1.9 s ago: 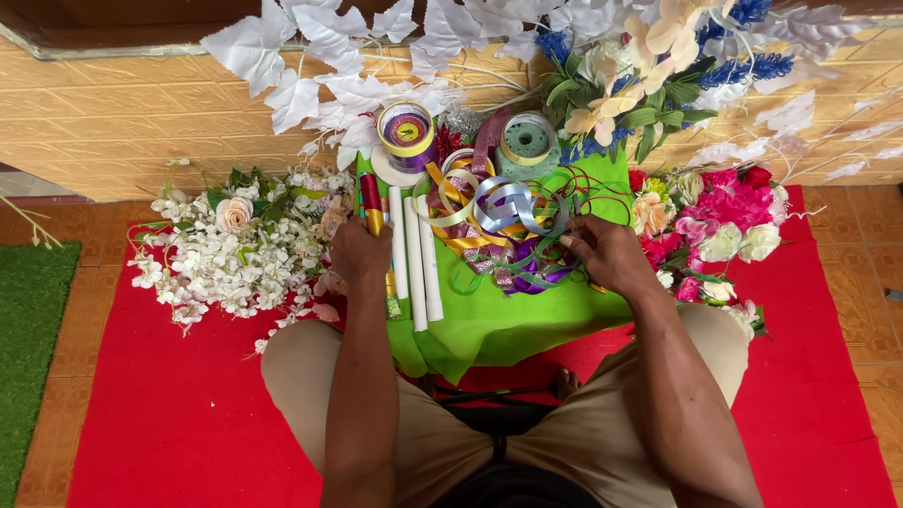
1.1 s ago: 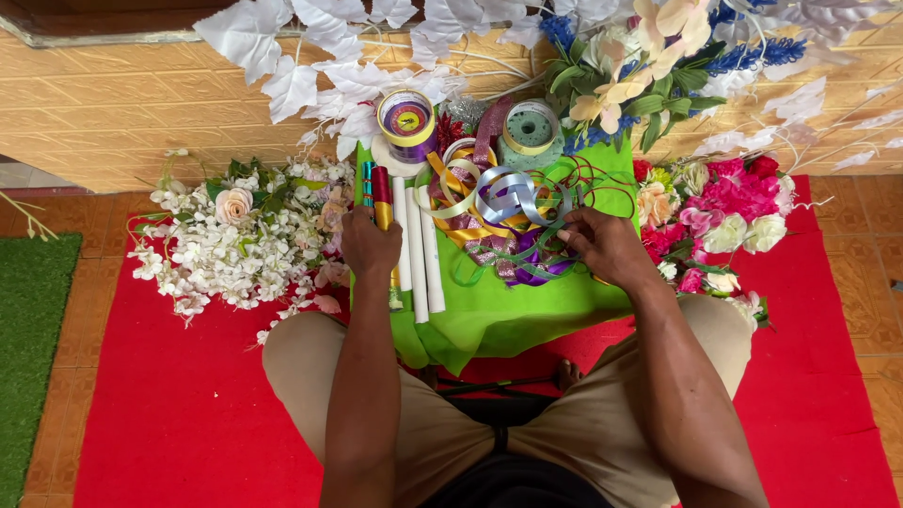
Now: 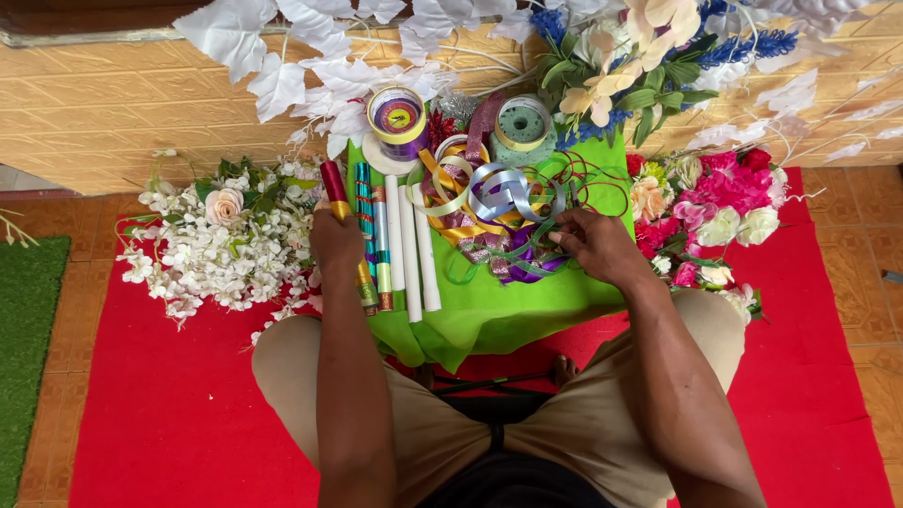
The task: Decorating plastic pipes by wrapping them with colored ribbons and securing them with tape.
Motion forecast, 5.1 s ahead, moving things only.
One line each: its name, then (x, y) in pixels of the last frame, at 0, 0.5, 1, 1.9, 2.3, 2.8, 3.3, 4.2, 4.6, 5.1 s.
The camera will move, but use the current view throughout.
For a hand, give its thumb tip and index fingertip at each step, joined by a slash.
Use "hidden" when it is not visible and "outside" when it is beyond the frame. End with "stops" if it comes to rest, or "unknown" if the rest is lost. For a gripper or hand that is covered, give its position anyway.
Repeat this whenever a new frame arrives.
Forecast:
white plastic pipe: (409, 253) (409, 253) (409, 253) (409, 253) (409, 253) (409, 253) (409, 253) (409, 253) (409, 253) (429, 244)
left hand: (349, 216)/(337, 218) (343, 221)/(329, 218) (355, 225)/(339, 218) (375, 228)/(338, 217) (374, 229)/(335, 219) (378, 230)/(335, 218) (385, 212)/(348, 179) (400, 217)/(382, 196) (402, 220)/(382, 200) (405, 217)/(390, 208)
right hand: (560, 241)/(557, 226) (559, 245)/(556, 230) (555, 248)/(552, 232) (550, 248)/(547, 232) (552, 249)/(549, 232) (552, 251)/(548, 233) (546, 248)/(542, 231) (415, 333)/(407, 320) (409, 319)/(405, 311) (451, 285)/(440, 283)

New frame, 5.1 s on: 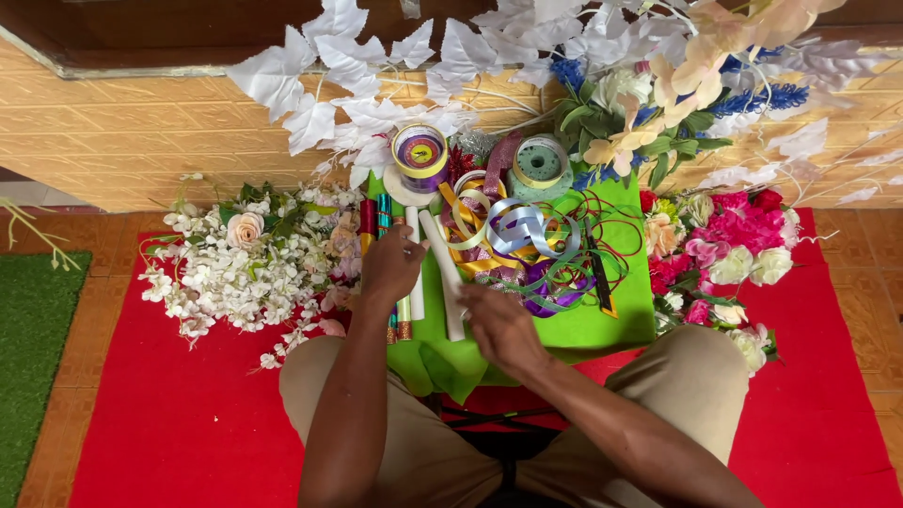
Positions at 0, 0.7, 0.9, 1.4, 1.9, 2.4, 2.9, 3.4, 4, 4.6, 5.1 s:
white plastic pipe: (449, 271) (435, 261) (431, 257) (422, 257) (445, 277) (374, 238) (329, 242) (361, 246) (388, 246) stops
light blue ribbon: (516, 227) (516, 227) (516, 227) (516, 227) (512, 234) (470, 232) (419, 220) (443, 253) (457, 257) stops
purple satin ribbon: (553, 289) (553, 289) (553, 289) (553, 289) (553, 289) (553, 289) (553, 289) (553, 289) (545, 273) (558, 248) (526, 250)
thin green ribbon: (557, 265) (557, 265) (557, 265) (557, 265) (557, 265) (557, 265) (557, 265) (557, 265) (589, 256) (588, 241) (589, 240)
left hand: (427, 245)/(412, 235) (442, 239)/(424, 228) (440, 236)/(424, 225) (432, 235)/(429, 226) (492, 253)/(474, 258) (398, 211)/(385, 225) (327, 209)/(321, 226) (371, 213)/(362, 228) (409, 223)/(400, 236) stops
right hand: (472, 314)/(461, 312) (479, 338)/(465, 334) (479, 332)/(466, 319) (527, 272)/(532, 251) (481, 305)/(475, 289) (533, 257)/(528, 249) (527, 277)/(530, 252) (553, 265)/(555, 243) (539, 306)/(533, 280) (581, 245)/(591, 208) (510, 301)/(508, 277)

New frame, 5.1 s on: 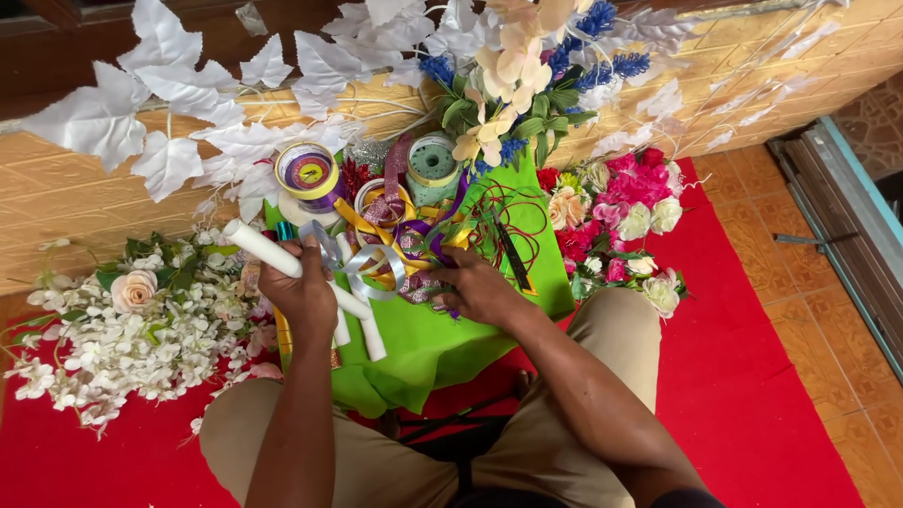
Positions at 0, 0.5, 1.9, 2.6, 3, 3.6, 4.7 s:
white plastic pipe: (299, 271) (297, 264) (321, 276) (336, 286) (309, 284) (317, 285) (308, 286)
light blue ribbon: (367, 268) (374, 268) (388, 275) (396, 279) stops
purple satin ribbon: (427, 247) (475, 251) (476, 233) (407, 254) (396, 260) (374, 276) (361, 262)
left hand: (308, 240)/(302, 256) (306, 232)/(298, 249) (334, 254)/(327, 251) (354, 254)/(342, 264) (320, 247)/(306, 268) (334, 251)/(317, 273) (316, 253)/(296, 272)
right hand: (434, 298)/(428, 276) (481, 229)/(479, 201) (445, 271)/(431, 259) (431, 308)/(417, 307) (459, 266)/(449, 262) (439, 293)/(428, 283) (447, 294)/(439, 281)

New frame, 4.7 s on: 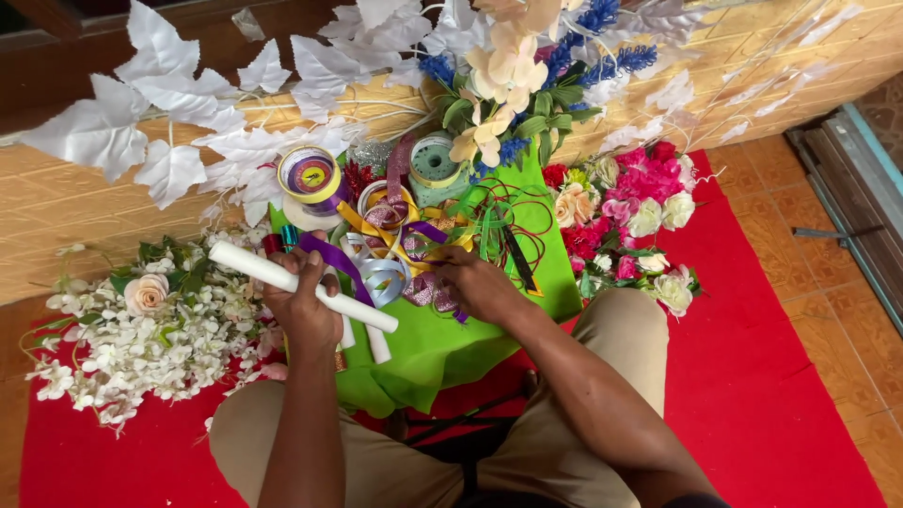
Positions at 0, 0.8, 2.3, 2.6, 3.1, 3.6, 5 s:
white plastic pipe: (305, 286) (373, 291) (355, 274) (343, 249) (373, 203) (416, 220) (246, 181)
purple satin ribbon: (346, 265) (424, 244) (392, 252) (399, 228) (419, 188) (454, 208) (366, 176)
left hand: (312, 253)/(293, 273) (390, 269)/(369, 280) (379, 245)/(367, 266) (380, 219)/(366, 242) (412, 180)/(397, 200) (446, 198)/(434, 206) (282, 141)/(269, 172)
right hand: (445, 292)/(436, 279) (461, 252)/(451, 241) (458, 273)/(448, 270) (482, 249)/(473, 243) (486, 241)/(481, 231) (467, 235)/(467, 243) (478, 233)/(476, 238)

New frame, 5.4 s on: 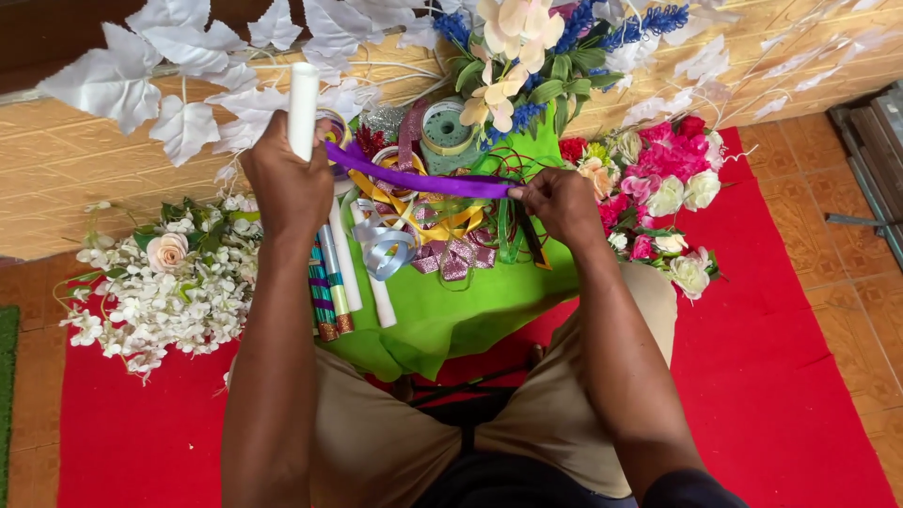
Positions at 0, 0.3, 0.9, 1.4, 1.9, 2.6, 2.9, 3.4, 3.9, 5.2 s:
white plastic pipe: (301, 152) (266, 149) (233, 158) (255, 198) (283, 212) (316, 207) (332, 210) (362, 208) (336, 208) (319, 137)
purple satin ribbon: (416, 181) (406, 182) (370, 180) (360, 206) (349, 193) (369, 180) (378, 183) (394, 206) (397, 184) (398, 177)
golden yellow satin ribbon: (437, 219) (437, 219) (440, 220) (427, 222) (391, 183) (323, 109) (320, 97) (349, 146) (410, 165) (413, 197)
left hand: (319, 130)/(315, 144) (288, 130)/(280, 124) (262, 116)/(247, 144) (270, 156)/(267, 189) (286, 170)/(275, 195) (326, 173)/(319, 187) (348, 179)/(348, 173) (389, 179)/(380, 170) (367, 175)/(365, 173) (343, 95)/(338, 94)
right hand: (516, 196)/(525, 201) (527, 185)/(530, 196) (441, 264)/(428, 248) (435, 262)/(424, 255) (444, 168)/(423, 151) (404, 89)/(386, 36) (396, 95)/(375, 26) (422, 158)/(391, 102) (514, 171)/(506, 135) (510, 222)/(506, 207)

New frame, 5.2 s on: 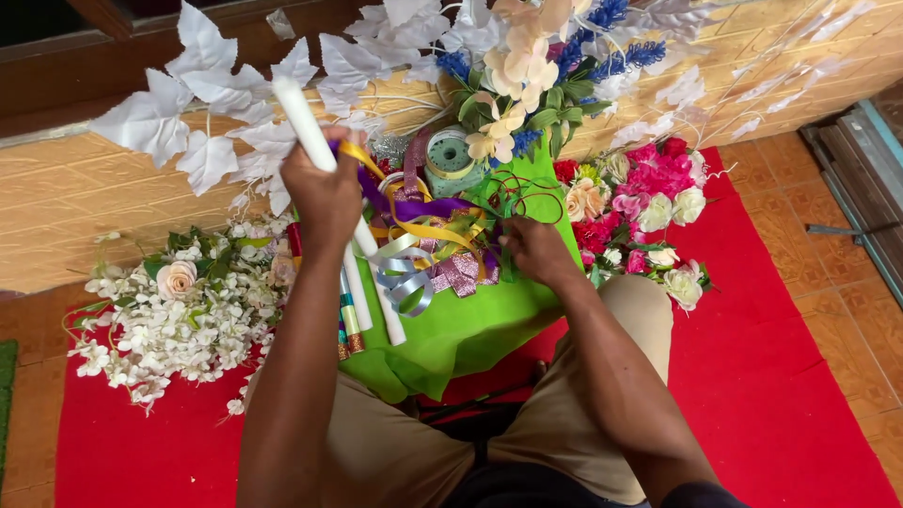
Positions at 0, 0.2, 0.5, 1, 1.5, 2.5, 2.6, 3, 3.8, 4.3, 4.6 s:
white plastic pipe: (329, 169) (335, 227) (325, 242) (303, 242) (310, 243) (356, 247) (353, 247) (383, 260) (396, 268) (392, 272) (405, 296)
purple satin ribbon: (402, 205) (412, 209) (409, 210) (402, 217) (400, 216) (411, 215) (409, 216) (419, 212) (423, 213) (427, 211) (411, 216)
golden yellow satin ribbon: (416, 223) (412, 240) (408, 240) (400, 227) (398, 231) (423, 248) (421, 249) (436, 246) stops
pink glitter ribbon: (456, 272) (456, 272) (456, 272) (457, 239) (466, 213) (501, 231) (499, 232) (481, 244) stops
left hand: (351, 131)/(346, 130) (354, 193)/(348, 190) (334, 200)/(329, 198) (302, 203)/(296, 201) (315, 203)/(307, 201) (319, 207)/(351, 205) (315, 207)/(342, 211) (356, 213)/(384, 208) (375, 219)/(399, 219) (378, 218)/(404, 219) (439, 260)/(439, 260)
right hand: (505, 243)/(502, 229) (467, 279)/(460, 261) (459, 288)/(451, 264) (470, 205)/(460, 186) (502, 181)/(498, 171) (525, 195)/(523, 181) (520, 197)/(519, 182) (503, 211)/(498, 194) (502, 207)/(501, 196) (496, 215)/(493, 203) (494, 223)/(484, 207)

